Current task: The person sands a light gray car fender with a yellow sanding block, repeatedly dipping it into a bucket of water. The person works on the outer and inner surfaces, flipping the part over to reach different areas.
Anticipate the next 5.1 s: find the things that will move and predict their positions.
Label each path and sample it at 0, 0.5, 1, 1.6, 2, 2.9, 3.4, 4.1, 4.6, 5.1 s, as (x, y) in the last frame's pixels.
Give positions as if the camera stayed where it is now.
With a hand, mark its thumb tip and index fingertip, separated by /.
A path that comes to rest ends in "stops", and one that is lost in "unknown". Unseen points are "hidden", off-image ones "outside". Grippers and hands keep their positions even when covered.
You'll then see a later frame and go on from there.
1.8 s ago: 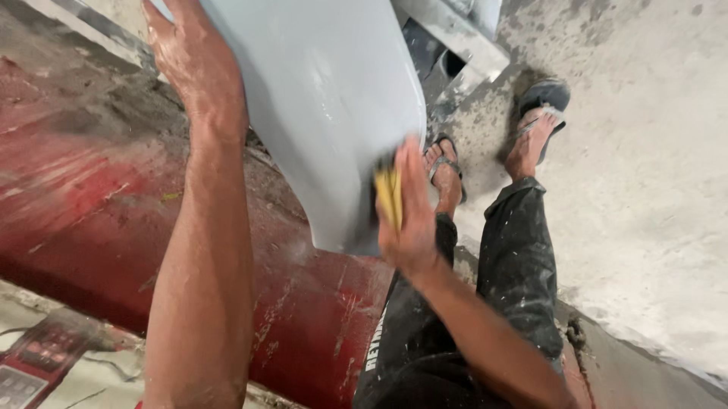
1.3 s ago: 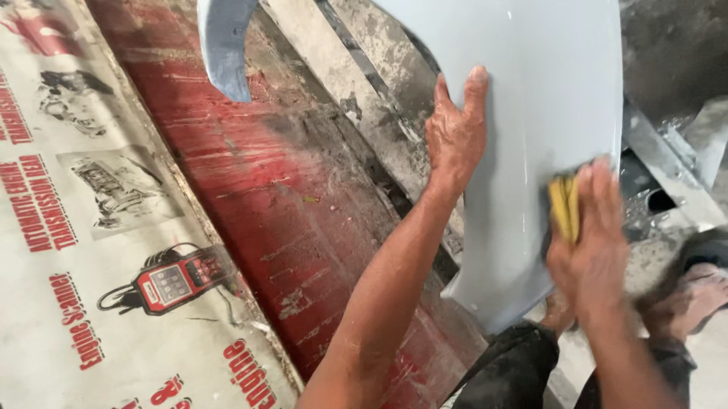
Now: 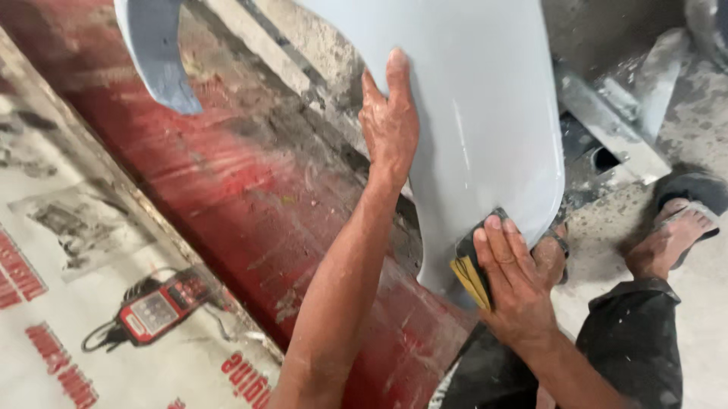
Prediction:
yellow sanding block with black sandpaper: (474, 270) (450, 234) (466, 140) (448, 212) (453, 168) (450, 146) outside outside outside outside
left hand: (396, 61)/(364, 70) (383, 64)/(353, 62) (377, 57)/(347, 65) (370, 60)/(344, 64) (388, 57)/(363, 59) (399, 65)/(381, 62) (417, 53)/(390, 54) (430, 54)/(341, 57) (481, 54)/(399, 33) (511, 209)/(429, 191)
right hand: (468, 239)/(476, 198) (447, 238)/(459, 185) (463, 175)/(473, 133) (446, 201)/(455, 153) (456, 163)/(462, 106) (459, 132)/(439, 75) outside outside outside outside

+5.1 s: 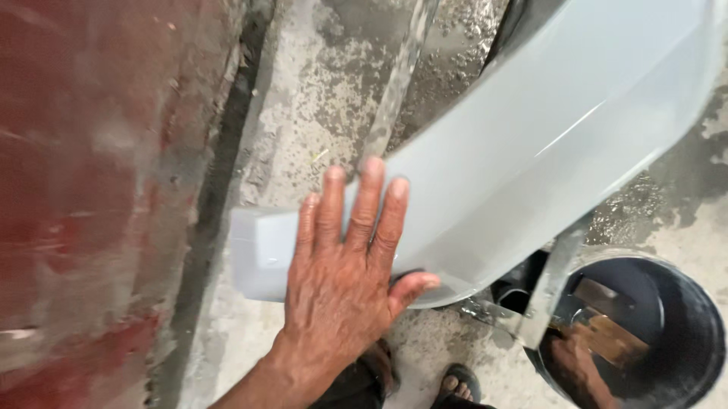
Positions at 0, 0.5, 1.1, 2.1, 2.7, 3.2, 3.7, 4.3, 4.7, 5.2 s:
yellow sanding block with black sandpaper: (556, 334) hidden hidden (685, 12) (443, 174) (489, 6) (495, 64) (668, 97) (577, 218) (566, 255)
left hand: (447, 276)/(417, 179) (461, 236)/(434, 163) (452, 229)/(434, 177) (412, 276)/(415, 232) (401, 130)/(355, 99) (440, 137)/(380, 100) (441, 232)/(386, 182) (437, 202)/(405, 144) (447, 186)/(414, 130) (438, 182)/(410, 127)
right hand: (552, 336)/(559, 321) (546, 280)/(556, 263) (580, 273)/(582, 255) (702, 6)/outside (464, 202)/(458, 157) (497, 26)/outside (496, 70)/(514, 45) (702, 106)/(669, 69) (596, 223)/(595, 186) (570, 262)/(543, 239)

